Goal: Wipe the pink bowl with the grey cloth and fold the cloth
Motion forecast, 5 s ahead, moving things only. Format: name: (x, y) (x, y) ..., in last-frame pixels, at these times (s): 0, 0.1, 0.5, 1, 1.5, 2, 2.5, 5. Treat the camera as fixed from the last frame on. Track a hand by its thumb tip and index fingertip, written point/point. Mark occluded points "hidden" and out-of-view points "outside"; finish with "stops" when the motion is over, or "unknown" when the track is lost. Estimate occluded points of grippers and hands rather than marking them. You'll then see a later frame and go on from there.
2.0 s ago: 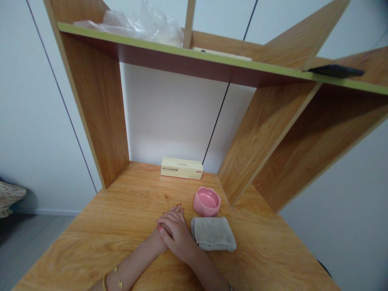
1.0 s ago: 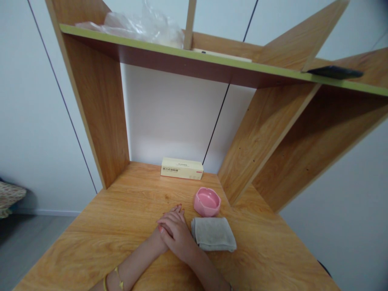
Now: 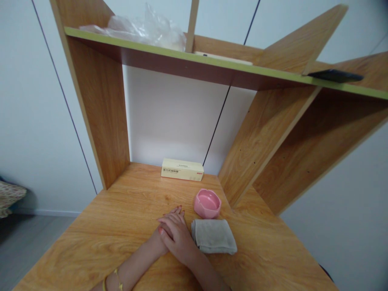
pink bowl: (207, 204) (207, 204) (207, 204) (207, 204) (207, 204) (207, 204) (206, 203) (154, 193)
grey cloth: (214, 236) (214, 236) (214, 236) (214, 236) (214, 236) (214, 236) (214, 238) (146, 222)
left hand: (169, 230)/(177, 231) (173, 228)/(180, 234) (177, 223)/(184, 222) (164, 231)/(175, 216) (171, 229)/(174, 215) (184, 218)/(193, 216) (193, 245)/(190, 247) (190, 262)/(186, 259)
right hand: (163, 231)/(156, 223) (163, 231)/(156, 224) (162, 231)/(155, 226) (163, 231)/(156, 227) (163, 232)/(154, 227) (163, 229)/(159, 222) (215, 201)/(215, 201) (156, 214)/(157, 210)

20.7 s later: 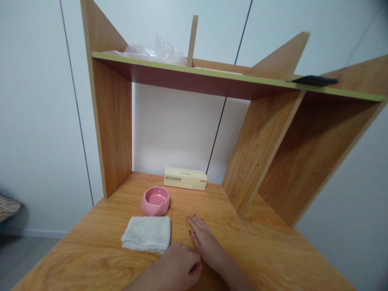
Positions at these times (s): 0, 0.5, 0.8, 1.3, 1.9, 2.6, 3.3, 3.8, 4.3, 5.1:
pink bowl: (156, 201) (156, 201) (156, 201) (156, 201) (156, 201) (156, 201) (179, 213) (177, 222) (186, 227) (186, 222)
grey cloth: (147, 234) (147, 234) (147, 234) (147, 234) (148, 232) (195, 211) (193, 201) (190, 217) (194, 209) (200, 213)
left hand: (197, 266)/(195, 274) (197, 265)/(195, 273) (197, 263)/(195, 272) (194, 245)/(192, 254) (143, 189)/(144, 193) (150, 200)/(149, 200) (171, 211)/(171, 198) (179, 220)/(180, 201) (183, 229)/(188, 206) (187, 224)/(178, 194)
right hand: (191, 232)/(186, 219) (192, 232)/(187, 219) (191, 232)/(186, 219) (183, 232)/(178, 222) (167, 234)/(160, 228) (205, 204)/(202, 206) (198, 212)/(192, 202) (187, 218)/(199, 198) (194, 215)/(199, 196) (198, 216)/(199, 199)

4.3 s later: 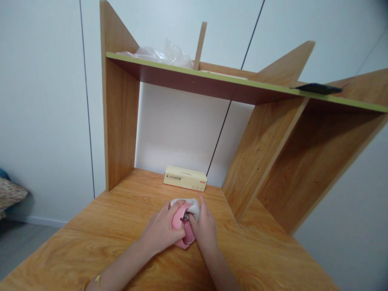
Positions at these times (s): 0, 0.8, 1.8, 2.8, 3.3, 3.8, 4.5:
pink bowl: (183, 225) (183, 220) (186, 214) (190, 206) (184, 214) stops
grey cloth: (192, 209) (198, 212) (200, 215) (197, 221) (197, 222) (200, 222) (194, 224)
left hand: (180, 226)/(186, 205) (184, 221)/(177, 192) (184, 229)/(179, 199) (190, 231)/(177, 196) (183, 227)/(178, 199) stops
right hand: (192, 214)/(197, 196) (195, 215)/(198, 199) (198, 213)/(208, 197) (198, 209)/(198, 204) (198, 213)/(207, 199) (200, 213)/(206, 198) (195, 215)/(203, 198)

